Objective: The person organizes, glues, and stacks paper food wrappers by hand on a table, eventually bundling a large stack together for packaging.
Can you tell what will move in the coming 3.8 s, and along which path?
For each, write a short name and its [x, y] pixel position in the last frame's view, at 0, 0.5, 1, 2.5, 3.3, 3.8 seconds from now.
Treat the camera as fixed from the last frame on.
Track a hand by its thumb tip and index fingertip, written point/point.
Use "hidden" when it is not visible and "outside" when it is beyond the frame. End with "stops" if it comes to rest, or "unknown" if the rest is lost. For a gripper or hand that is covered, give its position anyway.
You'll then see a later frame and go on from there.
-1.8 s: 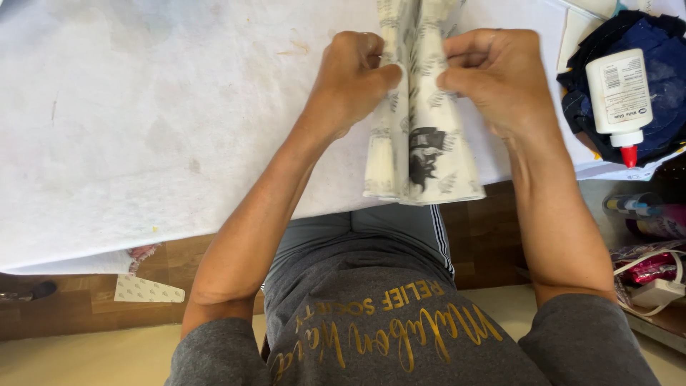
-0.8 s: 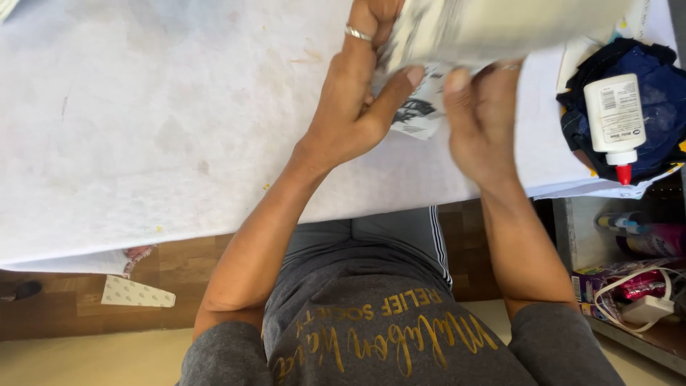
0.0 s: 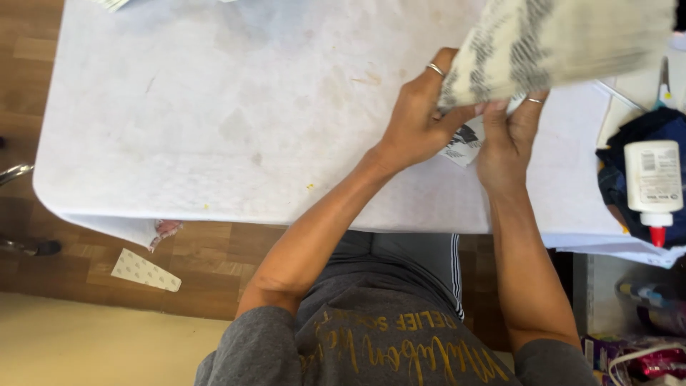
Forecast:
stack of tapered printed paper wrappers: [531, 64] [438, 110] [434, 122] [440, 133] [402, 69] [403, 59]
left hand: [486, 103]/[473, 60] [434, 88]/[408, 40] [355, 145]/[341, 96] [359, 139]/[347, 106] [318, 103]/[319, 41] [334, 98]/[330, 52]
right hand: [501, 96]/[541, 56] [468, 119]/[482, 93] [464, 113]/[458, 99] [498, 138]/[503, 127] [465, 70]/[468, 56] [423, 93]/outside

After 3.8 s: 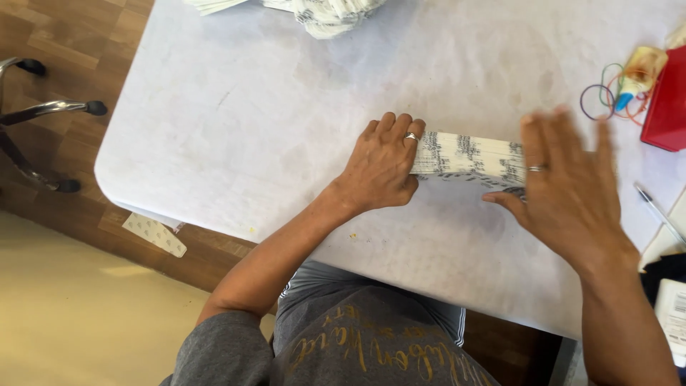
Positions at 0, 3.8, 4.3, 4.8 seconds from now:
stack of tapered printed paper wrappers: [482, 161] [465, 184] stops
rubber-banded bundle of paper wrappers: [220, 5] outside outside [599, 24]
clear plastic bag: hidden hidden outside [304, 0]
left hand: [403, 171]/[414, 133] [267, 37]/[264, 39] [289, 27]/[241, 12] [304, 3]/outside
right hand: [493, 199]/[532, 124] [307, 17]/outside unknown

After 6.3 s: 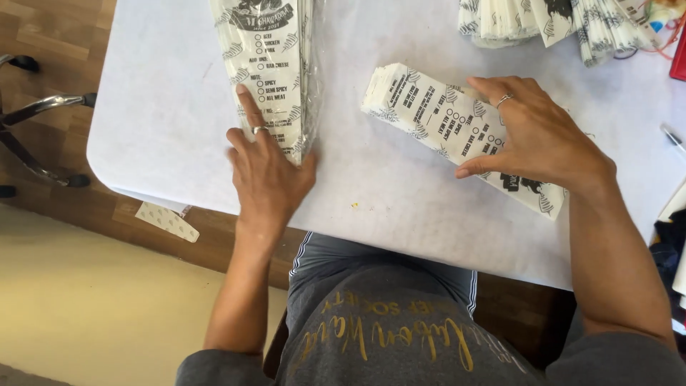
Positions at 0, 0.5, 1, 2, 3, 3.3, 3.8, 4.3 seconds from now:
stack of tapered printed paper wrappers: [463, 131] [481, 132] [459, 147] [501, 164] [602, 87] [571, 78] [583, 68] [469, 120]
stack of cream printed paper wrappers: [268, 64] [268, 82] stops
clear plastic bag: [277, 66] [279, 84] stops
left hand: [320, 147]/[238, 90] [436, 120]/[442, 103] [415, 136]/[447, 79] [434, 172]/[454, 121] [554, 149]/[516, 29] [554, 131]/[553, 47] [564, 123]/[536, 89] [440, 101]/[425, 86]
right hand: [460, 179]/[469, 76] [459, 177]/[482, 79] [488, 190]/[521, 124] [516, 221]/[557, 117] [578, 122]/[616, 112] [532, 137]/[604, 81] [545, 115]/[624, 65] [584, 236]/[507, 162]

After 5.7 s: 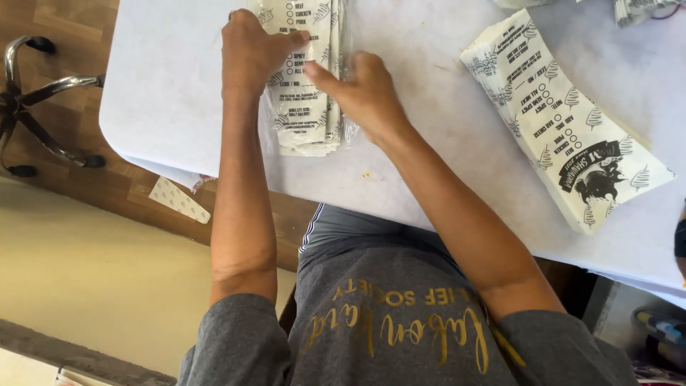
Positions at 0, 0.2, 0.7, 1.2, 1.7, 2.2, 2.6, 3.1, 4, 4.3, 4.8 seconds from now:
stack of cream printed paper wrappers: [302, 59] [311, 52] [345, 127] [387, 145] [391, 145] [416, 146] [425, 148] [421, 141] [422, 130] [429, 117] [415, 128]
clear plastic bag: [307, 61] [314, 54] [333, 116] [380, 138] [391, 135] [416, 134] [436, 138] [420, 137] [413, 129] [410, 117] [395, 126]
left hand: [308, 35]/[271, 39] [318, 29]/[305, 34] [289, 127]/[246, 68] [327, 141]/[296, 100] [343, 124]/[318, 95] [360, 129]/[337, 100] [381, 116]/[374, 125] [477, 131]/[465, 139] [512, 138]/[491, 144] [492, 120]/[488, 134] [473, 180]/[458, 96]
right hand: [311, 69]/[338, 68] [303, 70]/[308, 55] [416, 144]/[408, 120] [513, 185]/[554, 108] [449, 204]/[541, 123] [456, 210]/[552, 123] [450, 209]/[542, 120] [456, 207]/[525, 126] [452, 193]/[501, 126] [496, 192]/[521, 142] [467, 180]/[490, 127]

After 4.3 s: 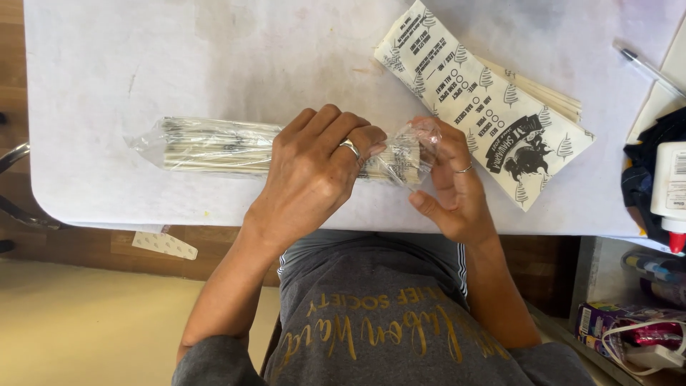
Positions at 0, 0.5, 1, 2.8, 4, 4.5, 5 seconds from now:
stack of tapered printed paper wrappers: [485, 105] [485, 105] [485, 105] [506, 63] [533, 0] [507, 43] [523, 35]
stack of cream printed paper wrappers: [281, 148] [296, 151] [286, 161] [304, 177] stops
clear plastic bag: [279, 146] [289, 149] [211, 128] [167, 42] [167, 42] [167, 42] [193, 44]
left hand: [371, 128]/[372, 143] [359, 195]/[324, 114] [107, 97]/[139, 136] unknown
right hand: [411, 193]/[421, 138] [391, 182]/[394, 127] [386, 187]/[390, 163] [468, 87]/[499, 30] [480, 9]/outside [469, 73]/outside [524, 54]/outside

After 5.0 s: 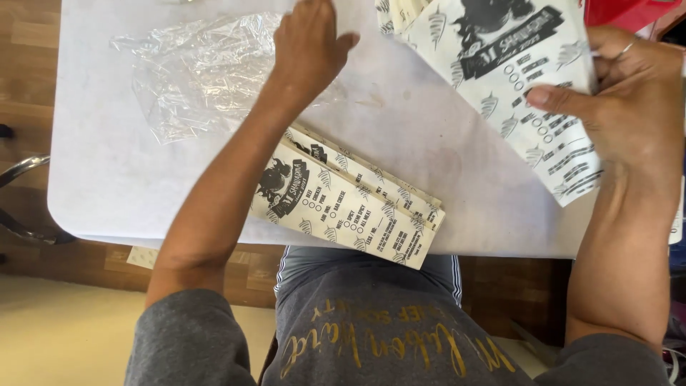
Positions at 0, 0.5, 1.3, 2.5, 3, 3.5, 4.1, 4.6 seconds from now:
stack of tapered printed paper wrappers: [520, 80] [481, 83] [418, 61] [383, 47] [411, 45] [392, 94] [394, 94] [360, 105]
clear plastic bag: [220, 75] [269, 69] [306, 53] [383, 42] [428, 48] [394, 94] [391, 99] [366, 105]
left hand: [354, 45]/[318, 20] [304, 38]/[324, 28] [277, 43]/[282, 46] [490, 100]/[505, 86] [461, 127]/[458, 143] [348, 91]/[358, 63] [365, 92]/[381, 70] [399, 103]/[412, 101]
right hand: [522, 96]/[547, 48] [485, 99]/[492, 47] [431, 75]/[424, 36] [420, 47]/[435, 38] [419, 23]/[475, 24] [395, 102]/[401, 74] [448, 111]/[449, 61] [532, 82]/[481, 54]

